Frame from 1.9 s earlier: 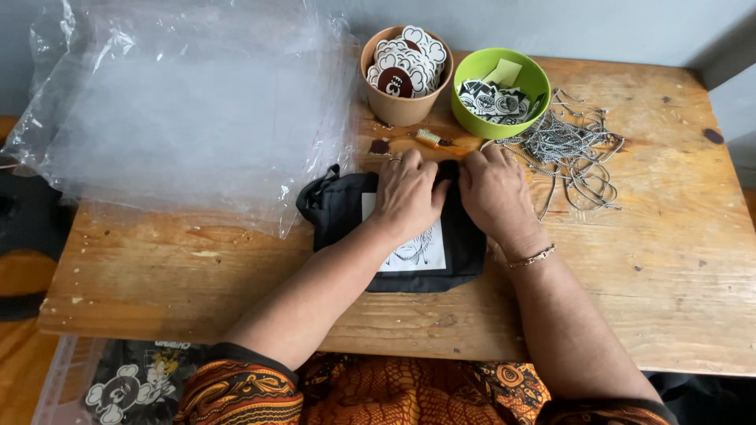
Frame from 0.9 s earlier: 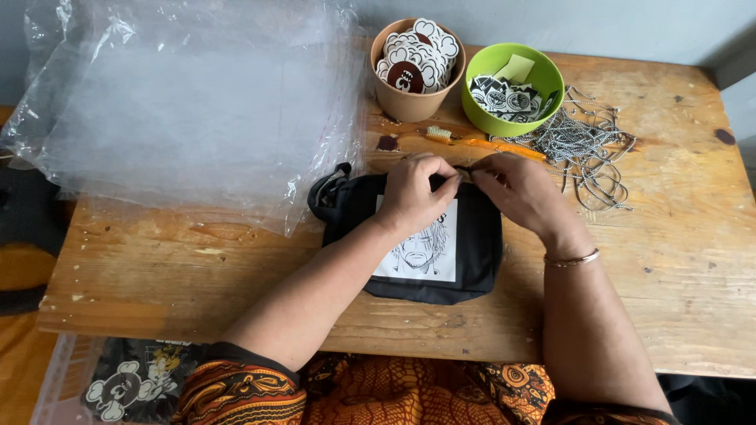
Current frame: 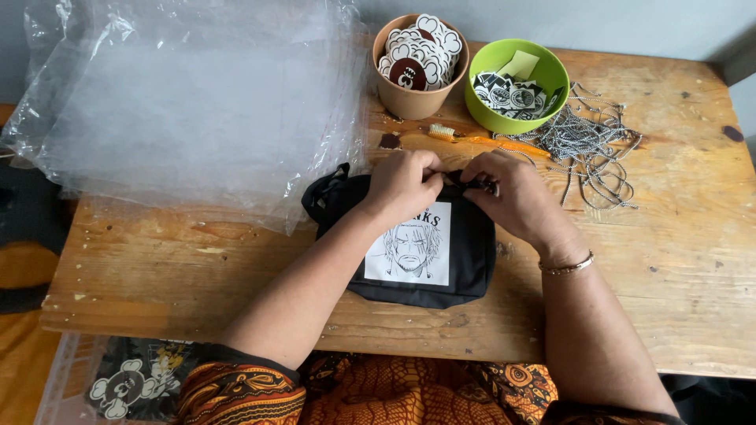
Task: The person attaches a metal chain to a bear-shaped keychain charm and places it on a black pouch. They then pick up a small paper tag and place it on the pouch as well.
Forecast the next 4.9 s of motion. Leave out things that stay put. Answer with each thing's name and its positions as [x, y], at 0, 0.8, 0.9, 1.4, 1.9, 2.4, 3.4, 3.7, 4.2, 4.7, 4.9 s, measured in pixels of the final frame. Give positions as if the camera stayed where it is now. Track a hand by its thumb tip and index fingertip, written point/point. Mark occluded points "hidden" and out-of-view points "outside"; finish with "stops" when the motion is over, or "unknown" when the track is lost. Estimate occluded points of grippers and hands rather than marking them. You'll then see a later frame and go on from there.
black pouch with portrait patch: [406, 240] [402, 242] [401, 242] [407, 240] [405, 244] [408, 246] [416, 253] stops
left hand: [440, 177]/[445, 173] [438, 197]/[429, 194] [437, 195]/[426, 197] [444, 183]/[425, 199] [451, 192]/[423, 205] [445, 191]/[429, 190] [453, 190]/[441, 190] [452, 194]/[443, 191] [446, 197]/[450, 189] [454, 198]/[456, 192] [453, 195]/[460, 193]
right hand: [466, 195]/[463, 176] [467, 192]/[459, 178] [468, 192]/[460, 175] [471, 188]/[466, 172] [456, 184]/[453, 176] [451, 187]/[446, 181] [450, 201]/[451, 202] [450, 200]/[448, 201] [457, 208]/[461, 190] [456, 211]/[457, 191] [453, 209]/[461, 182]

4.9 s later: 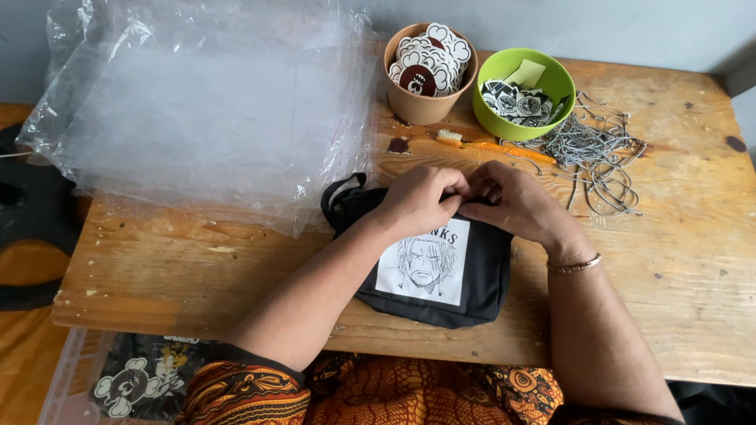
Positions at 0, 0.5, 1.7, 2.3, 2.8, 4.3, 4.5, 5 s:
left hand: [460, 199]/[467, 197] [468, 196]/[468, 189] [480, 202]/[463, 198] [472, 206]/[467, 199] [461, 212]/[462, 205] [470, 196]/[461, 190] [468, 195]/[457, 189] [462, 193]/[462, 187]

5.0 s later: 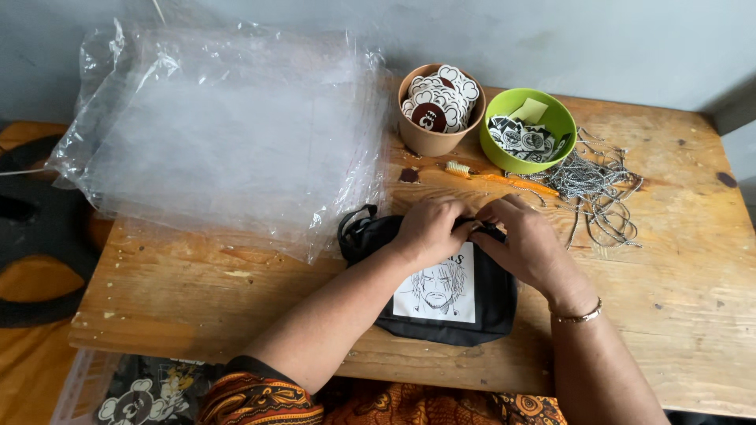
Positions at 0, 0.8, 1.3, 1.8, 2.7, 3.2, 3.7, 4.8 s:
skull-and-crossbones paper tag: [429, 117] [429, 117] [429, 117] [428, 117] [448, 101] [480, 193] [485, 201] [475, 253]
left hand: [472, 223]/[471, 217] [473, 221]/[468, 221] [472, 221]/[461, 227] [472, 221]/[462, 226] [473, 223]/[461, 226] [459, 172]/[460, 211] [469, 194]/[465, 195] [479, 233]/[476, 233]
right hand: [477, 238]/[481, 216] [454, 118]/[465, 107] [445, 114]/[451, 108] [447, 122]/[463, 103] [468, 94]/[473, 94] [499, 204]/[499, 202] [503, 209]/[498, 209] [499, 237]/[498, 231]

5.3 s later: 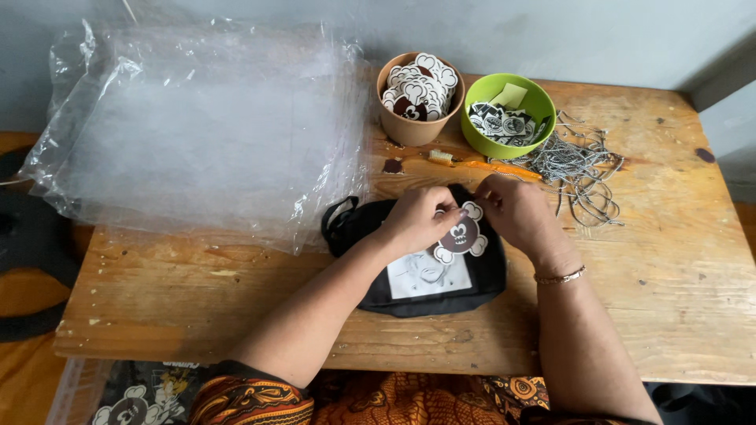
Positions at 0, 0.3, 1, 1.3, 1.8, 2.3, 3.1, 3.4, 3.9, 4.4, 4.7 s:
bundle of silver chains: [572, 162] [572, 162] [580, 157] [560, 164] [533, 182] [537, 183] [537, 175] stops
single thin silver chain: hidden hidden hidden hidden hidden [551, 157] [514, 184] [475, 207] [460, 210] stops
orange toothbrush: [484, 165] [484, 165] [484, 165] [482, 168] [460, 171] stops
right hand: [484, 204]/[480, 196] [487, 213]/[481, 206] [520, 180]/[553, 154] [526, 185]/[533, 183] [543, 178]/[547, 172] [550, 163]/[558, 162] [521, 180]/[521, 181] [483, 207]/[476, 204] [476, 218]/[465, 209] [471, 216]/[473, 215] [466, 211]/[469, 209]

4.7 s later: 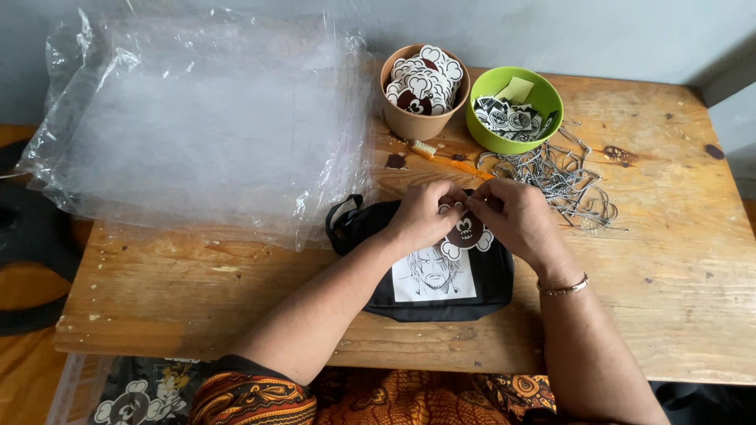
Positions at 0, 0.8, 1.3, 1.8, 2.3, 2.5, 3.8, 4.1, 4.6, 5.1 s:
left hand: [466, 208]/[471, 198] [460, 203]/[464, 180] [462, 203]/[464, 214] [473, 212]/[472, 213] [471, 206]/[472, 205] [467, 205]/[468, 191] stops
right hand: [470, 208]/[473, 205] [470, 218]/[470, 209] [471, 212]/[475, 206] [473, 206]/[478, 205] [476, 209]/[475, 205] [486, 202]/[484, 200] [478, 203]/[479, 201] [475, 202]/[479, 201] stops

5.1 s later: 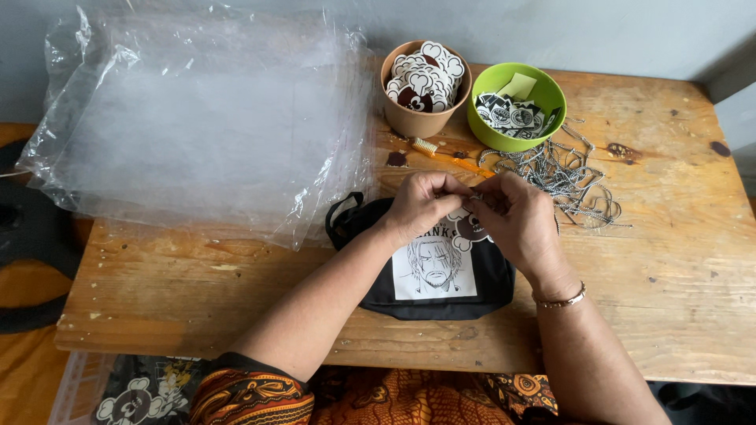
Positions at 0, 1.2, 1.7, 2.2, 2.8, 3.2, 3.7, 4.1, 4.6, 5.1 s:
skull-and-crossbones paper tag: [471, 224] [472, 233] [473, 234] [467, 234] [469, 235] [475, 232] [464, 235] [450, 238] [452, 240] [457, 238]
single thin silver chain: [471, 197] [467, 205] [469, 202] [467, 201] [463, 199] [467, 196] [451, 183] [468, 210] [460, 211] [458, 194]
left hand: [465, 201]/[475, 192] [465, 204]/[473, 191] [470, 206]/[475, 189] [462, 210]/[469, 184] [458, 214]/[469, 186] [455, 196]/[463, 174] [442, 164]/[433, 141] [456, 185]/[447, 163] [458, 184]/[457, 158] [448, 173]/[447, 145]
right hand: [475, 206]/[477, 193] [473, 214]/[474, 203] [473, 218]/[475, 206] [463, 218]/[464, 209] [467, 209]/[468, 207] [478, 203]/[479, 202] [460, 214]/[459, 204] [514, 208]/[494, 200] [489, 221]/[485, 222] [468, 193]/[464, 189]

